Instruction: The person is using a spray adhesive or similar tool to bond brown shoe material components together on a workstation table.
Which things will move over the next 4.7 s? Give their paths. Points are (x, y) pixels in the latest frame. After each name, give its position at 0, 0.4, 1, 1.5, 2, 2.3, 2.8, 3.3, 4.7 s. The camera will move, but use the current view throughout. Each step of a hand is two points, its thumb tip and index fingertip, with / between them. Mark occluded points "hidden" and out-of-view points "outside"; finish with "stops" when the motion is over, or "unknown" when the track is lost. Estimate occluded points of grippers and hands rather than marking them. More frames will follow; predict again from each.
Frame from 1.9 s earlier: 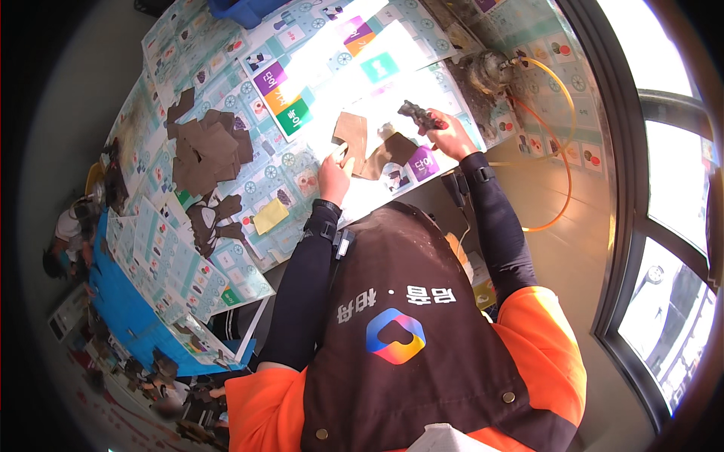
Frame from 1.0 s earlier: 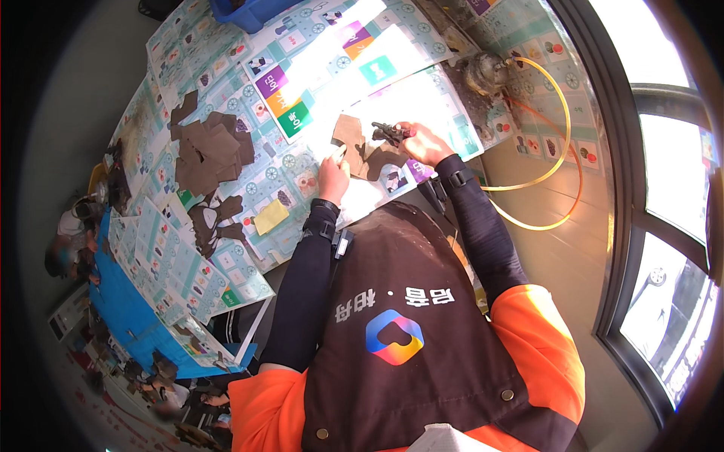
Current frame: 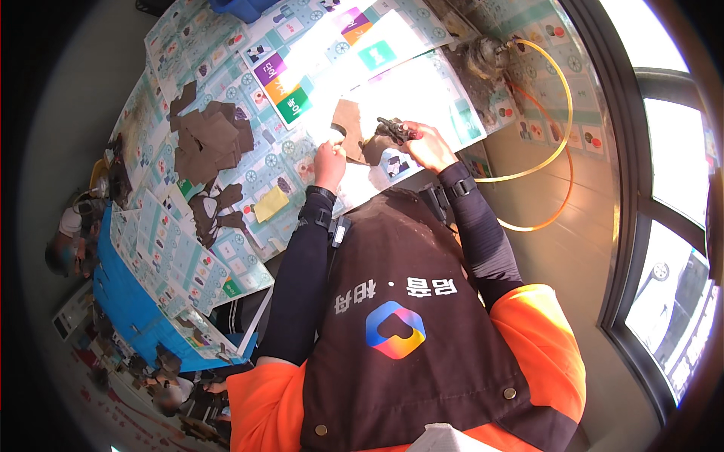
black adhesive spray gun with yellow hose: (394, 131) (392, 149) (394, 157) (405, 146) (421, 137) (411, 145) (401, 152) (453, 148) (388, 157)
curved brown shoe upper piece: (360, 151) (358, 154) (359, 157) (362, 158) (366, 157) (367, 157) (365, 158) (267, 253) (137, 332)
left hand: (339, 149)/(342, 141) (338, 148)/(341, 142) (337, 149)/(341, 144) (337, 149)/(341, 145) (339, 148)/(342, 143) (342, 149)/(342, 142) (344, 148)/(342, 143) (355, 147)/(353, 149) (158, 274)/(160, 268)
right hand: (406, 147)/(402, 138) (405, 159)/(400, 156) (406, 171)/(401, 161) (416, 162)/(412, 151) (422, 157)/(422, 147) (419, 160)/(419, 149) (407, 170)/(405, 156) (458, 164)/(450, 149) (397, 178)/(392, 166)

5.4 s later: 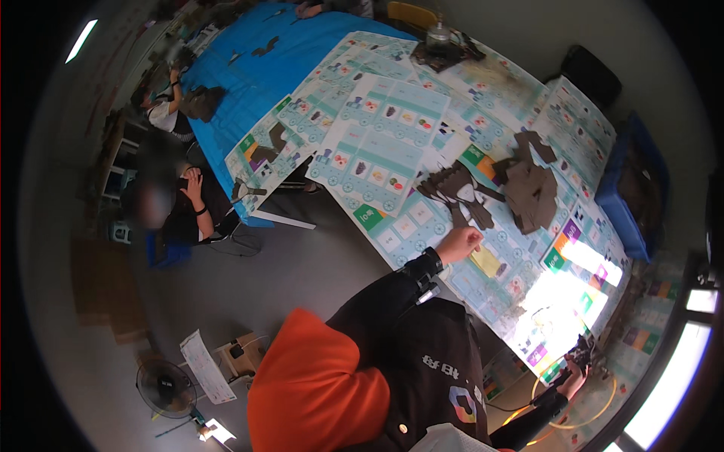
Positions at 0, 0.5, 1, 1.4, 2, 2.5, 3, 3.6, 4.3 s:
black adhesive spray gun with yellow hose: (580, 354) (569, 382) (576, 383) (573, 370) (563, 372) (569, 337) (569, 332) (563, 339) (557, 342)
curved brown shoe upper piece: hidden hidden (537, 195) (541, 246) (533, 325) (531, 322) stops
left hand: (479, 238)/(478, 240) (542, 239)/(539, 227) (549, 199)/(558, 180) (557, 243)/(558, 232) (542, 313)/(541, 308) (540, 307)/(536, 304) stops
right hand: (572, 364)/(576, 355) (562, 391)/(567, 381) (571, 392)/(574, 383) (567, 379)/(571, 370) (558, 382)/(561, 373) (565, 348)/(565, 342) (565, 341)/(567, 334) (560, 349)/(562, 341) (552, 354)/(554, 345)

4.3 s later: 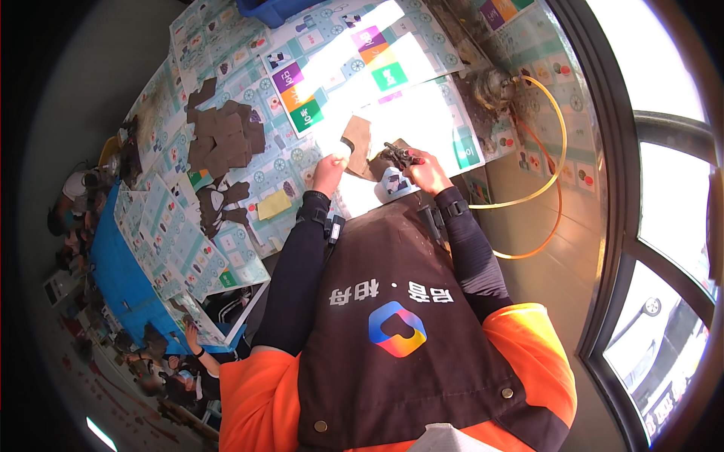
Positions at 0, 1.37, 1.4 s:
black adhesive spray gun with yellow hose: (399, 156) (397, 175) (401, 173)
right hand: (409, 173)/(403, 159) (408, 190)/(405, 180) (411, 187)/(408, 177)

